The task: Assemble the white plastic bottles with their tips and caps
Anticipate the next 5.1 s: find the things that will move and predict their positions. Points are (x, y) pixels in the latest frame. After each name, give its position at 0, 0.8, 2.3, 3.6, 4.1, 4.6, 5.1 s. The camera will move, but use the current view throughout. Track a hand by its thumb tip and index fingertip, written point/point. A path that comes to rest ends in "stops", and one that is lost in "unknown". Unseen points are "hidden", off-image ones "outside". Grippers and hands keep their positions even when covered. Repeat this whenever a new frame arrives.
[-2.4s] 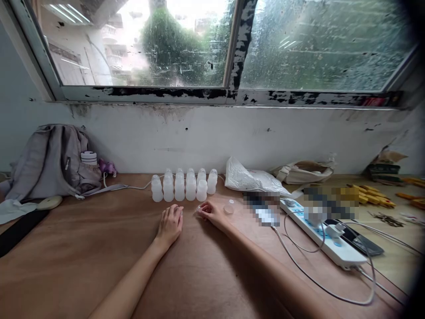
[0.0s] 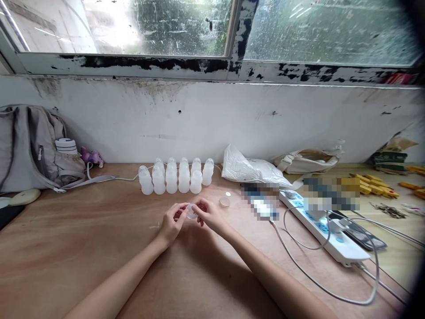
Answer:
left hand: (187, 210)/(191, 206) (189, 214)/(189, 208) (190, 216)/(190, 210) (188, 214)/(188, 215) (188, 212)/(188, 213) (187, 213)/(185, 208) (186, 208)/(185, 203)
right hand: (193, 206)/(194, 209) (190, 214)/(191, 211) (193, 216)/(193, 212) (190, 213)/(194, 215) (191, 211)/(193, 213) (194, 206)/(191, 207) (195, 206)/(195, 208)

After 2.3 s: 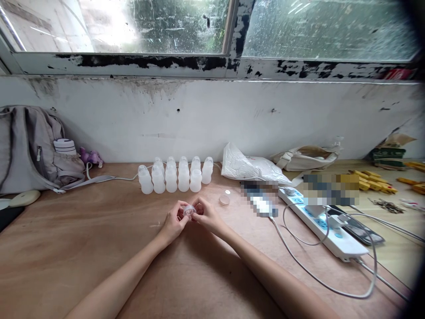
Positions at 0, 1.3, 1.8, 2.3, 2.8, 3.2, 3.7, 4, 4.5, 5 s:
white plastic bottle body: (195, 181) (195, 181) (195, 181) (195, 181) (195, 181) (195, 181) (197, 185) (196, 201) (193, 203) (186, 206)
translucent screw ring: (189, 210) (188, 213) (188, 213) (186, 213) (186, 208) (199, 200) (211, 197) (211, 197) (209, 198) (203, 198)
clear silicone nipple tip: (189, 212) (189, 215) (188, 215) (188, 213) (189, 209) (201, 202) (214, 199) (214, 199) (212, 200) (206, 199)
left hand: (190, 214)/(190, 208) (188, 212)/(187, 213) (187, 211)/(187, 211) (187, 212)/(185, 206) (186, 207)/(185, 201) (190, 200)/(190, 192) (201, 177)/(201, 178) (197, 194)/(198, 194) (199, 207)/(192, 194) (187, 211)/(186, 200)
right hand: (193, 214)/(193, 210) (190, 211)/(194, 213) (191, 209)/(193, 212) (193, 205)/(191, 206) (195, 205)/(195, 206) (207, 197)/(206, 199) (219, 192)/(218, 196) (218, 193)/(218, 196) (217, 193)/(217, 198) (211, 195)/(211, 198)

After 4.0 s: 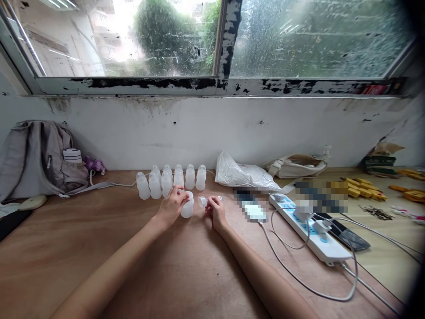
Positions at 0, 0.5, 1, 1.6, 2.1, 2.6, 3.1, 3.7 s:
white plastic bottle body: (187, 205) (186, 207) (179, 210) (174, 211) stops
translucent screw ring: (203, 202) (201, 203) (195, 203) (189, 207) stops
clear silicone nipple tip: (205, 204) (204, 205) (198, 204) (193, 207) stops
left hand: (188, 198)/(190, 199) (191, 211)/(185, 199) (180, 214)/(179, 205) (175, 210)/(174, 206) stops
right hand: (209, 198)/(210, 202) (208, 199)/(208, 203) (202, 200)/(203, 203) (195, 204)/(195, 206) (195, 203)/(194, 205) (194, 203)/(195, 207) (190, 206)/(189, 204) (190, 212)/(187, 202)

